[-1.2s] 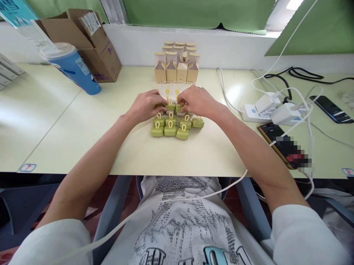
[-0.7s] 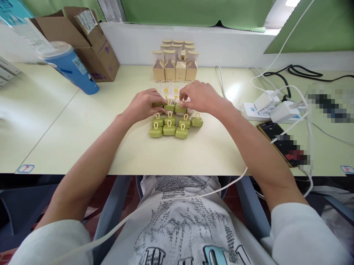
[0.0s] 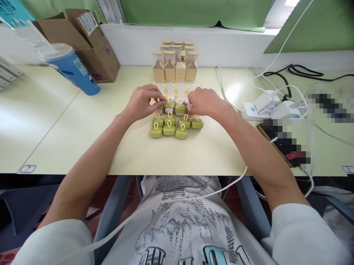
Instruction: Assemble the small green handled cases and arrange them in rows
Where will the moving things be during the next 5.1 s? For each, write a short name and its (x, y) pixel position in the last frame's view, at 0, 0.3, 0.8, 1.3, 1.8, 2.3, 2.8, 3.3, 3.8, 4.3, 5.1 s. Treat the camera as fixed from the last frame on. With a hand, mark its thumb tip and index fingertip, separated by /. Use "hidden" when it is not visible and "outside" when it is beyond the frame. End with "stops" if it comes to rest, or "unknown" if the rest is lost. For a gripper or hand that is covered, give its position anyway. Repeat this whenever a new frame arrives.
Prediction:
green handled case: (158, 121) (157, 122) (149, 89) (173, 96) (178, 104) (178, 108) (179, 109) (180, 111) (180, 111) (189, 111) (183, 109)
pale pink rounded insert: (190, 107) (197, 98) (198, 64) (197, 92) (193, 100) (187, 107) (186, 110) (187, 111) (186, 110) stops
left hand: (167, 103)/(167, 104) (161, 118)/(159, 116) (147, 80)/(144, 87) (173, 95)/(181, 93) (178, 108)/(187, 98) (187, 117)/(184, 100) (186, 119)/(182, 102) (183, 126)/(178, 103) (183, 127)/(181, 105) (185, 117)/(181, 101) (190, 122)/(187, 106)
right hand: (195, 109)/(192, 107) (200, 104)/(198, 98) (184, 78)/(189, 58) (193, 101)/(195, 89) (191, 110)/(193, 90) (186, 114)/(187, 103) (185, 115)/(178, 103) (189, 115)/(180, 102) (182, 115)/(179, 101) (181, 115)/(181, 106) (186, 115)/(186, 110)

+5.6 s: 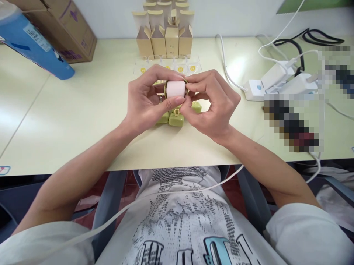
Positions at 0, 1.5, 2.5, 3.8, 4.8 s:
green handled case: (176, 89) (172, 90) (177, 84) (175, 86) (212, 55)
pale pink rounded insert: (175, 89) (171, 89) (177, 84) (175, 86) (202, 61)
left hand: (181, 116)/(181, 82) (179, 109)/(175, 80) (177, 106)/(171, 72) (167, 85)/(171, 75) (147, 65)/(145, 60)
right hand: (180, 97)/(179, 92) (174, 106)/(169, 76) (184, 96)/(170, 89) (175, 100)/(173, 76) (204, 64)/(212, 37)

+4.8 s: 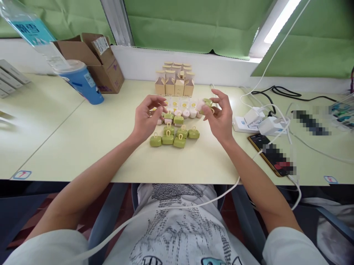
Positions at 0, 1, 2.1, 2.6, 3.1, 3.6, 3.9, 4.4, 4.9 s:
green handled case: (207, 104) (189, 120) (189, 121) (189, 121) hidden hidden hidden hidden hidden
green handled case: (169, 132) (169, 132) (170, 129) (169, 127) (170, 111) (177, 118) (178, 118) (178, 120) (180, 121)
pale pink rounded insert: (201, 107) (189, 125) (189, 125) (189, 125) hidden hidden hidden hidden hidden
pale pink rounded insert: hidden hidden (205, 110) (210, 104) (190, 112) (185, 118) stops
left hand: (166, 105)/(164, 101) (157, 114)/(160, 115) (171, 124)/(170, 124) (170, 123)/(168, 124) (167, 102)/(174, 108) (181, 121)/(178, 111) (181, 118)/(178, 111) (183, 125)/(183, 114) (184, 121)/(184, 114)
right hand: (202, 107)/(208, 92) (190, 115)/(190, 114) (203, 113)/(208, 102) (204, 105)/(210, 98) (187, 122)/(187, 108) (184, 123)/(184, 113) (186, 122)/(183, 111) (182, 125)/(181, 115) (183, 123)/(182, 112)

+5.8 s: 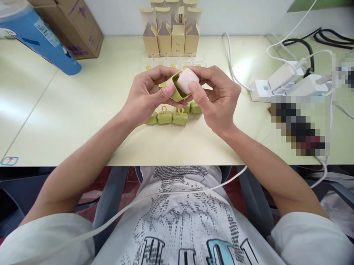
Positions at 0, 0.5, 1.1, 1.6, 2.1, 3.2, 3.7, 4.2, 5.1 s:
green handled case: (176, 87) (177, 87) (174, 93) (177, 92) (179, 91) (191, 79) (216, 69) (204, 87) (204, 86)
pale pink rounded insert: (188, 81) (186, 82) (175, 84) (178, 90) (179, 89) (184, 71) (197, 85) (204, 93) (204, 92)
left hand: (183, 78)/(179, 76) (179, 86)/(179, 75) (181, 78)/(178, 77) (192, 94)/(176, 83) (190, 93)/(178, 82) (178, 91)/(182, 69) (162, 83)/(170, 81) (155, 80)/(165, 80) (141, 80)/(144, 77)
right hand: (190, 89)/(182, 72) (189, 91)/(182, 69) (178, 93)/(174, 71) (182, 95)/(179, 84) (182, 94)/(178, 80) (182, 89)/(184, 59) (205, 75)/(213, 65) (203, 92)/(200, 82) (202, 91)/(203, 82)

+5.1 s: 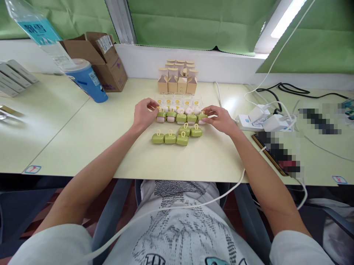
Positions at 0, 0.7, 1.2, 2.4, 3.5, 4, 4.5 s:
green handled case: (182, 140) (182, 140) (182, 140) (185, 142) (184, 115) (180, 116) (180, 117)
white rounded insert: (197, 110) (197, 110) hidden (211, 116) (213, 101) (189, 115) (189, 118)
left hand: (154, 110)/(158, 108) (159, 110)/(160, 111) (159, 106)/(161, 108) (187, 147)/(180, 138) (183, 121)/(173, 115) (185, 125)/(185, 109) (185, 129)/(185, 111)
right hand: (200, 120)/(201, 113) (201, 110)/(201, 110) (199, 111)/(192, 110) (200, 119)/(198, 110) (207, 104)/(209, 95) (187, 124)/(189, 113) (186, 123)/(183, 111)

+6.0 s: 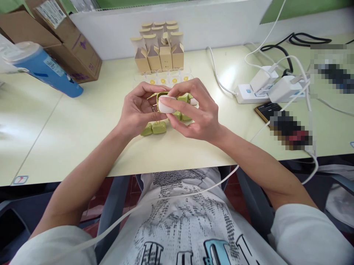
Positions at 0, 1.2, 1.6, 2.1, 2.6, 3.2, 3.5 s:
left hand: (167, 124)/(161, 92) (171, 115)/(163, 98) (174, 116)/(161, 100) (168, 116)/(157, 102) (167, 118)/(158, 99) (169, 120)/(161, 99) (169, 115)/(160, 95)
right hand: (171, 108)/(158, 104) (172, 107)/(168, 99) (174, 107)/(168, 101) (177, 105)/(169, 100) (174, 106)/(169, 100) (173, 103)/(169, 100) (173, 100)/(163, 94)

